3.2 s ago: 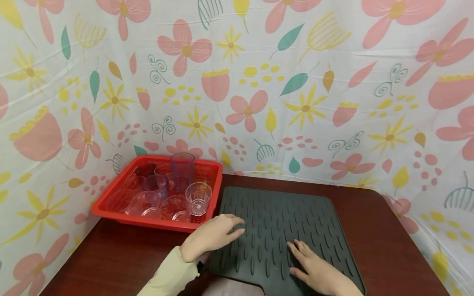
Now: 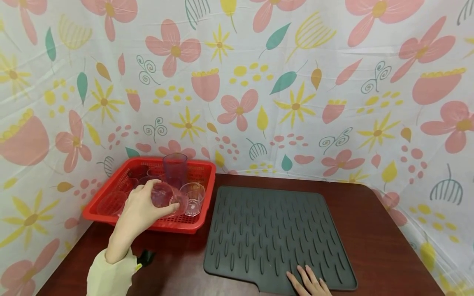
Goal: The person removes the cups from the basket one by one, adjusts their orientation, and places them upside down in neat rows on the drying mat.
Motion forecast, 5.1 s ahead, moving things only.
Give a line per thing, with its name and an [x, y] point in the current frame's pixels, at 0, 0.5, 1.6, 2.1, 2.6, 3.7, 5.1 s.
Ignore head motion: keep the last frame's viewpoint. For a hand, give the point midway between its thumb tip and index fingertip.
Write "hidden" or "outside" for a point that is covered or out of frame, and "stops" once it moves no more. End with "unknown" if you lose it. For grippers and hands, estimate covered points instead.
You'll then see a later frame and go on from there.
pink-tinted transparent cup: [169, 200] [176, 200] [201, 203] [213, 204] [227, 210] [238, 216] [243, 203]
left hand: [176, 195] [178, 193] [198, 194] [210, 195] [222, 200] [233, 206] [207, 226]

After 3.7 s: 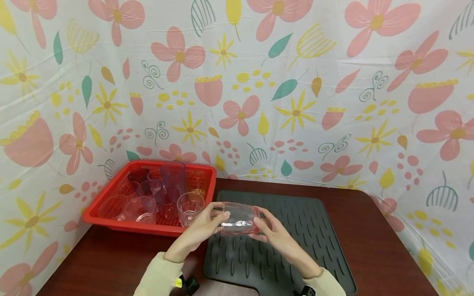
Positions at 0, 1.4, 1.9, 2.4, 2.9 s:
pink-tinted transparent cup: [239, 219] [244, 207] [233, 198] [229, 195] [228, 195]
left hand: [235, 209] [209, 229] stops
right hand: [260, 213] [254, 196] [242, 188] [236, 186] [235, 186]

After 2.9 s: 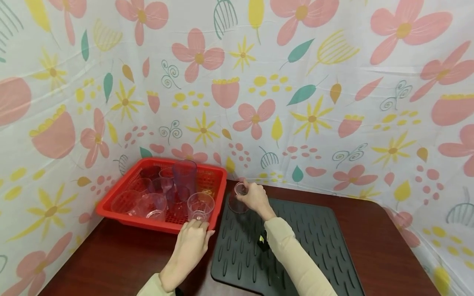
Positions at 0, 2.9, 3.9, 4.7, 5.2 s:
left hand: [218, 230] [216, 203] [217, 209] [215, 213] [213, 208]

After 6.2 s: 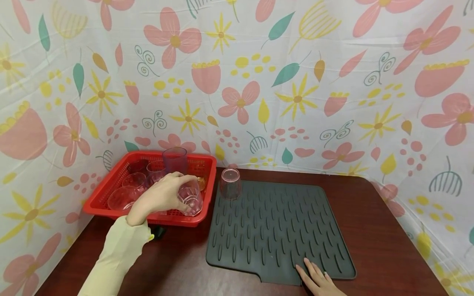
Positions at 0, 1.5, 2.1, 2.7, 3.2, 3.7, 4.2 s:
clear faceted cup: [190, 198] [196, 190] [203, 192] [210, 194] [224, 198] [233, 203] [236, 204]
left hand: [201, 196] [205, 188] [209, 189] [213, 192] [223, 195] [228, 198] [230, 200]
right hand: [303, 283] [304, 284] [305, 278] [291, 253] [267, 220] [257, 202] [258, 200]

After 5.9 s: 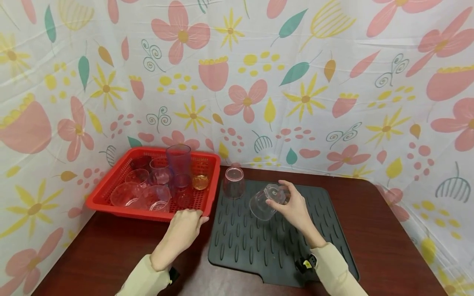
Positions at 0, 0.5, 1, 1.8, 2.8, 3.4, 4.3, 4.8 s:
clear faceted cup: [267, 201] [267, 193] [265, 189] [262, 186] stops
left hand: [212, 220] [213, 220] [213, 220] [213, 219] [212, 219] [212, 218] [212, 218] [206, 207]
right hand: [280, 190] [277, 183] [274, 180] [270, 177] [284, 186] [292, 214] [300, 265] [302, 275]

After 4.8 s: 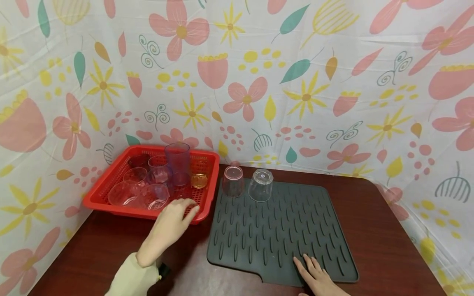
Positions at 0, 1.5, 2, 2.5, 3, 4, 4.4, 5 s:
pale lilac transparent cup: [155, 197] [158, 197] [161, 196] [165, 194] [166, 193] [167, 189] [171, 189] [177, 192]
left hand: [205, 207] [170, 194] [173, 192] [175, 188] [175, 185] [174, 181] [175, 180] [181, 183]

